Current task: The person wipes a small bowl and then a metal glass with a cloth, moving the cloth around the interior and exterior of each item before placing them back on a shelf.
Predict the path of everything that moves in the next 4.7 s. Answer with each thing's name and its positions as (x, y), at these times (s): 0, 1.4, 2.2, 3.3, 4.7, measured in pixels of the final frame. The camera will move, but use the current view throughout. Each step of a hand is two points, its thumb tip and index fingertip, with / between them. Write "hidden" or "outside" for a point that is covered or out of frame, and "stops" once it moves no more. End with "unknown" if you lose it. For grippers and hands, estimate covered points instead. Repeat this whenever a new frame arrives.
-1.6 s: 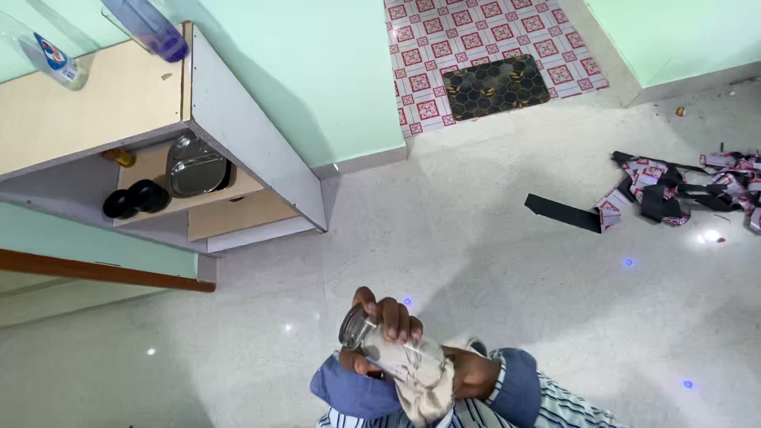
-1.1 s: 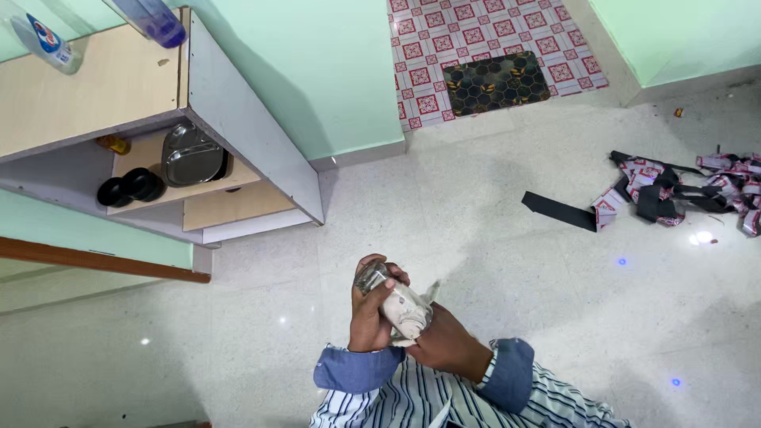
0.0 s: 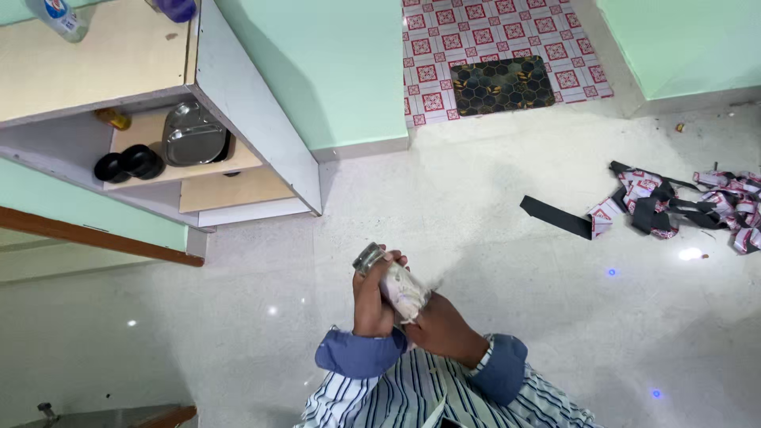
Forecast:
clear drinking glass: (390, 279) (391, 313) (371, 245) (413, 299) hidden
cream wiping cloth: (410, 297) (422, 353) (427, 275) (453, 262) (392, 296)
left hand: (388, 262)/(384, 251) (388, 342)/(400, 301) (382, 238)/(378, 229) (394, 269)/(410, 262) (381, 265)/(381, 251)
right hand: (408, 328)/(394, 306) (423, 333)/(396, 309) (435, 327)/(425, 300) (464, 277)/(454, 249) (411, 307)/(407, 268)

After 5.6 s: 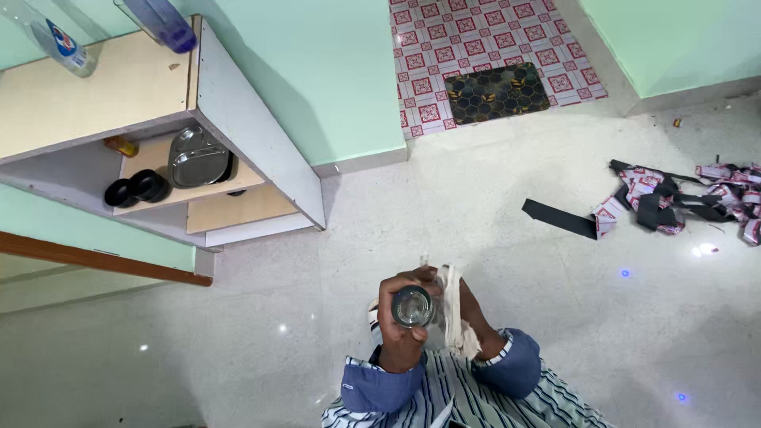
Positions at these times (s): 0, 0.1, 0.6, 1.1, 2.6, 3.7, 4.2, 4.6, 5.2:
clear drinking glass: (413, 308) (413, 306) (429, 288) (432, 281) hidden hidden hidden hidden hidden
cream wiping cloth: (455, 314) (456, 312) (461, 317) (464, 304) (468, 311) (473, 316) (474, 317) (469, 297) (475, 320)
left hand: (420, 328)/(413, 280) (420, 328)/(416, 281) (430, 293)/(409, 258) (441, 295)/(448, 272) (468, 323)/(460, 292) (472, 314)/(469, 280) (486, 317)/(490, 297) (472, 305)/(475, 280) (480, 322)/(481, 296)
right hand: (439, 287)/(425, 271) (440, 290)/(425, 274) (456, 297)/(445, 280) (476, 284)/(472, 288) (467, 260)/(458, 253) (471, 285)/(444, 273) (472, 283)/(467, 263) (468, 276)/(445, 265) (471, 270)/(464, 266)

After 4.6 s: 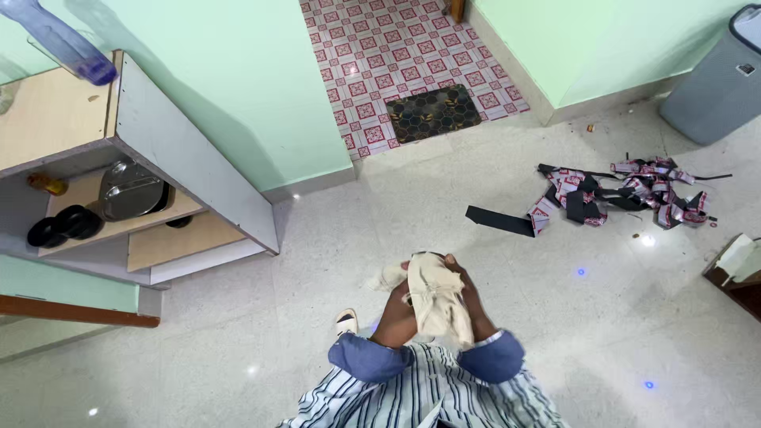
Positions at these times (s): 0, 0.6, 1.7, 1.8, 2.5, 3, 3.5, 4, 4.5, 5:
clear drinking glass: hidden hidden (427, 313) (423, 314) (387, 278) (382, 289) (419, 323) (402, 301) (414, 299) (425, 316)
cream wiping cloth: (435, 297) (444, 321) (426, 290) (417, 288) (410, 302) (410, 323) (446, 356) (443, 331) (448, 336) (457, 341)
left hand: (439, 305)/(440, 282) (449, 323)/(448, 297) (421, 300)/(428, 291) (417, 296)/(424, 288) (389, 278)/(402, 273) (399, 281)/(375, 265) (442, 341)/(422, 285) (411, 299)/(395, 268) (437, 285)/(417, 249) (431, 335)/(428, 289)
right hand: (431, 277)/(410, 269) (436, 273)/(429, 271) (439, 283)/(430, 267) (434, 285)/(426, 269) (418, 302)/(409, 272) (415, 309)/(415, 290) (403, 341)/(406, 317) (419, 319)/(428, 301) (410, 333)/(415, 318) (406, 323)/(407, 303)

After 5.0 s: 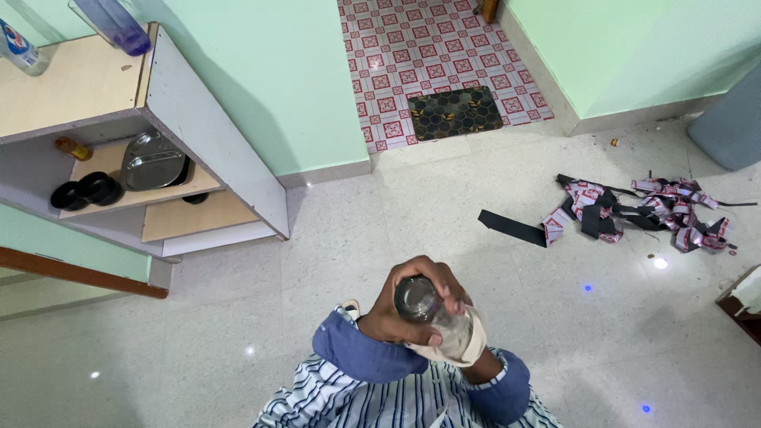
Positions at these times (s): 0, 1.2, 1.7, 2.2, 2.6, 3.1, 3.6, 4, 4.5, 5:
clear drinking glass: (433, 314) (451, 286) (429, 260) (421, 235) (400, 229) (371, 217) (433, 270) (384, 247) (420, 315) (347, 337)
cream wiping cloth: (458, 341) (454, 331) (460, 292) (449, 274) (447, 255) (390, 268) (451, 240) (398, 308) (404, 275) (371, 309)
left hand: (438, 333)/(438, 287) (481, 310)/(474, 262) (455, 276)/(437, 231) (437, 238)/(431, 213) (399, 207)/(398, 206) (378, 217)/(387, 214) (440, 263)/(436, 260) (369, 234)/(386, 233) (434, 334)/(430, 314) (311, 316)/(327, 303)
right hand: (407, 320)/(409, 300) (414, 277)/(423, 266) (426, 260)/(437, 251) (412, 258)/(420, 250) (436, 237)/(446, 217) (387, 260)/(403, 221) (428, 252)/(429, 216) (381, 318)/(389, 276) (397, 280)/(383, 269) (373, 316)/(355, 297)

